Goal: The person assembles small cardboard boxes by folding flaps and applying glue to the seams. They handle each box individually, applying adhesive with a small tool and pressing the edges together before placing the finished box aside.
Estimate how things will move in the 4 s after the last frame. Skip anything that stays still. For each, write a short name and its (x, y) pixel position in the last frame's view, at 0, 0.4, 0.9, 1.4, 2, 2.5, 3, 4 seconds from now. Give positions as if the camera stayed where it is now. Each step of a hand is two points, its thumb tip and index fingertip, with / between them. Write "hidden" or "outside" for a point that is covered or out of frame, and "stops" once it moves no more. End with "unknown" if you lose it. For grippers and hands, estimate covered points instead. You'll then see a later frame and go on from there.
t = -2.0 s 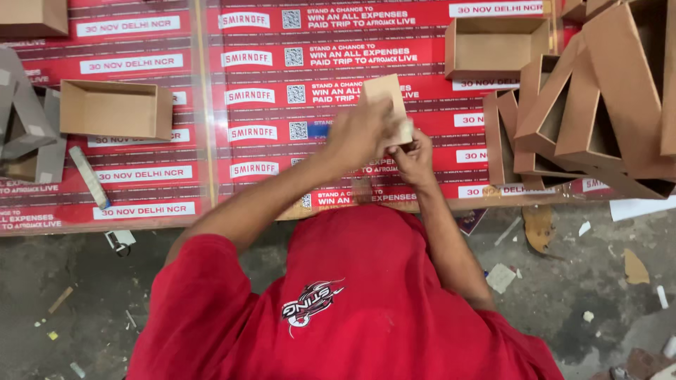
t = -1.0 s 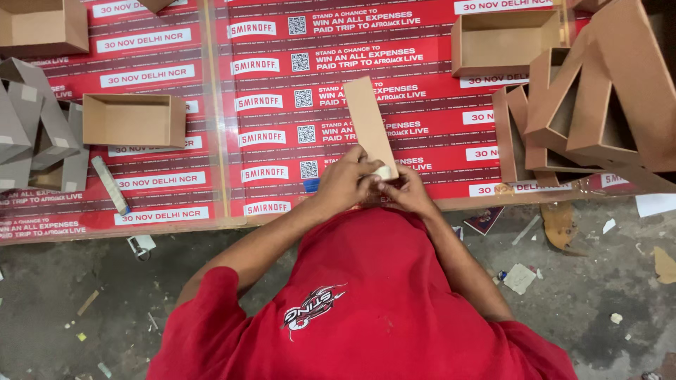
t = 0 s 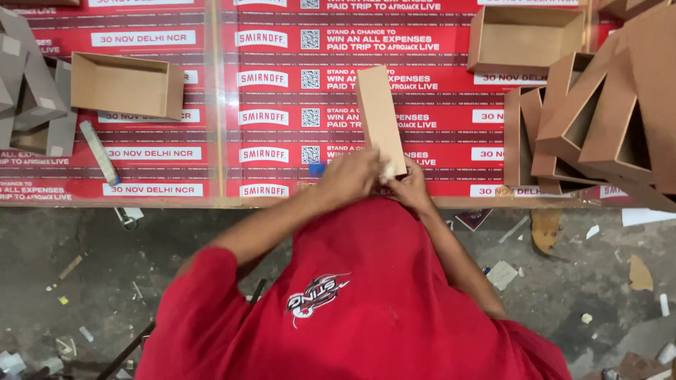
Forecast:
brown cardboard box: (380, 120) (362, 114) (384, 132) (378, 138) (376, 130) (383, 123) (356, 113) (367, 129)
white hand tool with blue end: (351, 169) (326, 157) (342, 158) (343, 114) (330, 110) (339, 190) (347, 163) (325, 91)
left hand: (378, 170)/(382, 165) (332, 158)/(334, 140) (364, 163)/(379, 144) (380, 106)/(376, 95) (361, 104)/(372, 89) (359, 196)/(377, 184) (374, 163)/(382, 148) (357, 91)/(358, 87)
right hand: (381, 179)/(384, 162) (364, 161)/(364, 138) (380, 175)/(377, 167) (365, 170)/(373, 141) (366, 163)/(371, 142) (382, 157)/(382, 138) (369, 175)/(368, 162) (369, 178)/(370, 160)

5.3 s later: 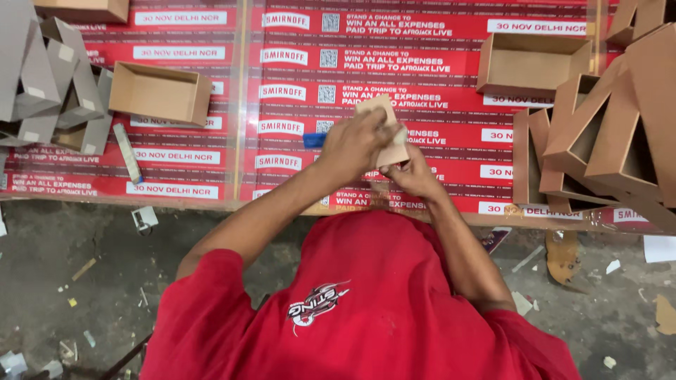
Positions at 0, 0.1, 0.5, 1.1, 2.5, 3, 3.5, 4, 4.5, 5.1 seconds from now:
brown cardboard box: (384, 132) (381, 131) (385, 119) (362, 129) (366, 130) (381, 144) (384, 142) (404, 130) (403, 119) (404, 123)
white hand tool with blue end: (353, 136) (345, 104) (360, 138) (348, 176) (315, 104) (330, 136) (332, 89) (352, 187) (359, 166) (364, 60)
left hand: (383, 146)/(397, 127) (379, 96)/(370, 89) (390, 149)/(403, 130) (372, 170)/(381, 154) (332, 92)/(339, 89) (355, 139)/(367, 126) (372, 83)/(360, 75) (375, 191)/(398, 179) (381, 166)/(396, 151) (394, 53)/(393, 44)
right hand: (379, 166)/(379, 151) (379, 165)/(379, 147) (382, 155)/(382, 143) (378, 184)/(377, 167) (375, 170)/(373, 159) (368, 180)/(374, 155) (379, 176)/(384, 151) (409, 161)/(406, 138) (391, 176)/(393, 163) (392, 174)/(397, 162)

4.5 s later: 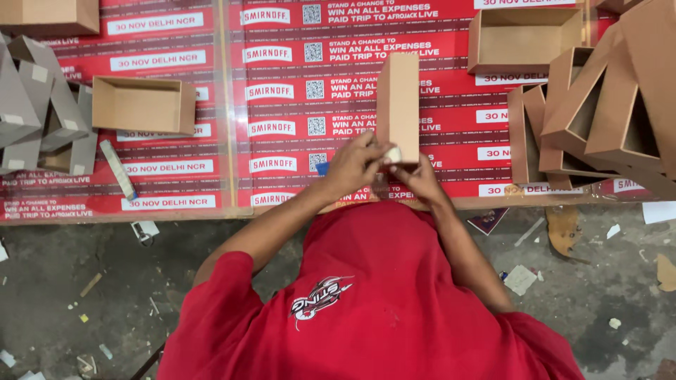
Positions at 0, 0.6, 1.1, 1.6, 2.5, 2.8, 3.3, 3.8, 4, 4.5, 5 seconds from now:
brown cardboard box: (399, 108) (400, 112) (400, 115) (383, 121) (416, 126) (422, 129) (421, 124) (397, 112) (402, 108) (421, 123) (419, 125)
white hand tool with blue end: (358, 161) (354, 50) (379, 127) (336, 57) (389, 99) (399, 92) (384, 134) (377, 152) (383, 111) (387, 81) (402, 75)
left hand: (381, 160)/(395, 143) (385, 39)/(384, 30) (417, 130)/(414, 121) (372, 33)/(360, 30) (427, 93)/(422, 83) (437, 84)/(449, 77) (405, 131)/(424, 121) (408, 153)/(411, 140) (423, 102)/(408, 103) (407, 75)/(408, 57) (423, 77)/(424, 67)
right hand: (391, 168)/(391, 154) (392, 166)/(395, 153) (392, 169)/(400, 150) (389, 167)/(389, 153) (406, 155)/(412, 134) (411, 154)/(416, 135) (413, 149)/(412, 133) (396, 168)/(396, 162) (402, 166)/(403, 158) (449, 165)/(479, 156) (401, 167)/(464, 149)

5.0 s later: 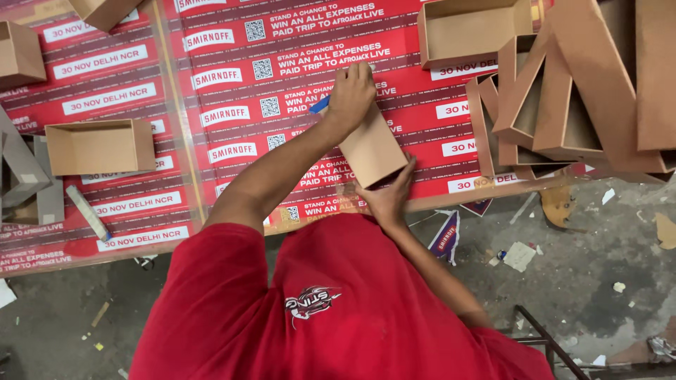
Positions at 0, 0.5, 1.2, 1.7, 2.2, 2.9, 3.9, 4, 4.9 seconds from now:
brown cardboard box: (368, 139) (363, 131) (359, 132) (341, 137) (335, 132) (330, 142) (357, 140) (369, 138) (453, 140)
brown cardboard box: (474, 30) (474, 30) (474, 30) (474, 30) (474, 30) (474, 30) (474, 30) (474, 30) (454, 24)
white hand tool with blue end: (342, 90) (384, 182) (349, 203) (371, 150) (354, 151) (308, 87) (266, 162) (269, 160) (386, 61)
left hand: (365, 88)/(363, 77) (404, 178)/(403, 169) (366, 204)/(377, 193) (387, 175)/(387, 167) (379, 172)/(384, 167) (327, 95)/(335, 91) (282, 154)/(281, 136) (296, 155)/(282, 138) (412, 63)/(419, 56)
right hand: (357, 184)/(417, 156) (360, 180)/(388, 164) (367, 175)/(410, 154) (350, 191)/(380, 160) (354, 187)/(393, 153) (344, 182)/(358, 124) (374, 161)/(361, 153) (401, 150)/(371, 148) (455, 190)/(485, 185)

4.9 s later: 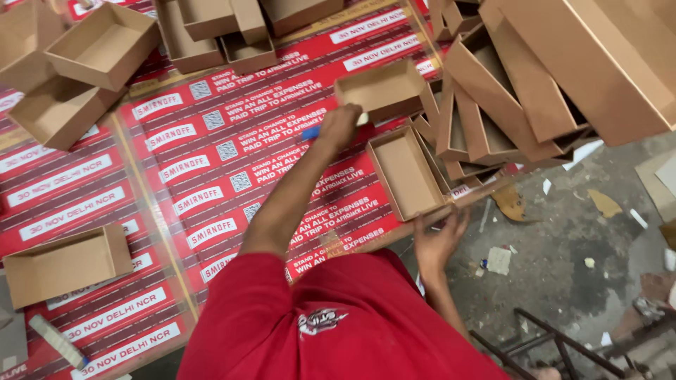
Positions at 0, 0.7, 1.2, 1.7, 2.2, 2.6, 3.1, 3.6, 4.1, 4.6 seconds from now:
brown cardboard box: (380, 90) (231, 217) (235, 209) (269, 197) (272, 197) (248, 225) (257, 235) (275, 231) (281, 203) (281, 207)
white hand tool with blue end: (335, 126) (222, 232) (243, 241) (258, 203) (264, 215) (240, 258) (248, 260) (216, 196) (286, 241) (245, 168)
left hand: (357, 123)/(360, 117) (217, 207)/(211, 196) (243, 241)/(249, 227) (282, 191)/(269, 198) (293, 208)/(284, 202) (242, 254)/(235, 239) (269, 254)/(265, 230) (236, 184)/(238, 163) (296, 239)/(305, 221) (252, 165)/(261, 152)
right hand: (422, 214)/(444, 203) (261, 220)/(261, 196) (287, 236)/(282, 233) (309, 224)/(303, 222) (316, 227)/(310, 224) (276, 240)/(270, 226) (288, 242)/(283, 229) (305, 248)/(301, 239) (313, 243)/(308, 232) (315, 239)/(307, 222)

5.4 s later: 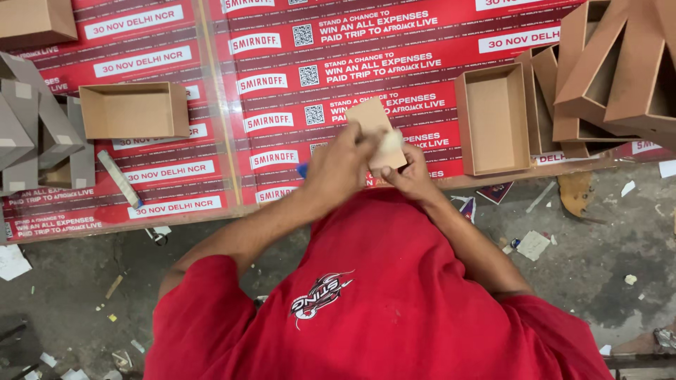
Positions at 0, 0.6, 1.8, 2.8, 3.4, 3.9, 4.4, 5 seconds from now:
brown cardboard box: (376, 134) (388, 104) (384, 109) (370, 107) (372, 106) (371, 107) (436, 122) (441, 109)
white hand tool with blue end: (351, 155) (358, 156) (335, 81) (382, 104) (399, 118) (363, 151) (367, 137) (375, 128)
left hand: (367, 158)/(384, 133) (372, 156)/(387, 141) (352, 89)/(364, 83) (404, 103)/(403, 96) (411, 153)/(418, 138) (377, 167)/(397, 155) (418, 132)/(382, 100) (424, 113)/(399, 113)
right hand: (383, 170)/(378, 155) (384, 159)/(382, 151) (385, 157)/(432, 117) (382, 164)/(428, 126) (384, 160)/(421, 121) (388, 154)/(430, 121) (471, 166)/(416, 168) (453, 170)/(430, 171)

